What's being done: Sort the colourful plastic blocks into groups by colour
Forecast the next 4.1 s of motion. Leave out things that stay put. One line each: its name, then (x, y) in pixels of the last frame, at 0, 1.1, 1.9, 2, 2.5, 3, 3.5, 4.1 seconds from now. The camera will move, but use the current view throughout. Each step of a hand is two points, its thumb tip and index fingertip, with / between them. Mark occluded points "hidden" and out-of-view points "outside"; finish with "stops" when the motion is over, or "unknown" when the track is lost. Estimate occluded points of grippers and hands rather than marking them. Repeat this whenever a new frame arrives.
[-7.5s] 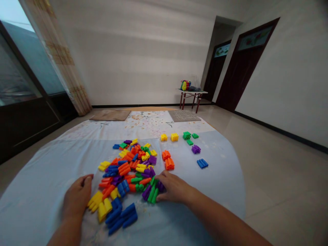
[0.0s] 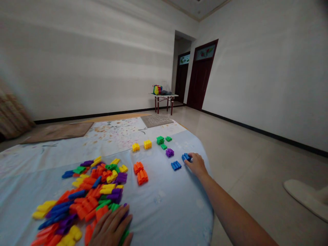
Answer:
orange plastic block: hidden (101, 224) (110, 203) (122, 186) (152, 162) (150, 163) (148, 165) (148, 165)
orange plastic block: hidden hidden hidden hidden hidden hidden (81, 213) (89, 204)
left hand: (128, 238)/(133, 217) (90, 220)/(93, 204) (103, 206)/(104, 195) (102, 208)/(104, 194) (107, 211)/(108, 194) (91, 210)/(95, 194) (54, 221)/(56, 210) (71, 220)/(73, 203)
right hand: (186, 160)/(188, 156) (117, 215)/(109, 200) (116, 203)/(114, 195) (131, 185)/(128, 180) (155, 160)/(154, 160) (141, 169)/(137, 166) (97, 219)/(89, 215) (97, 204)/(88, 202)

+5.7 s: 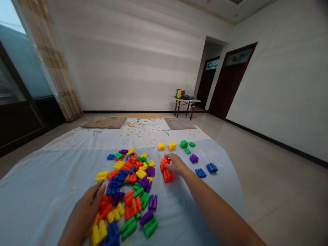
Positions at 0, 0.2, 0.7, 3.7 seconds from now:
right hand: (167, 166)/(164, 157) (166, 166)/(163, 157) (146, 192)/(143, 181) (187, 157)/(185, 155)

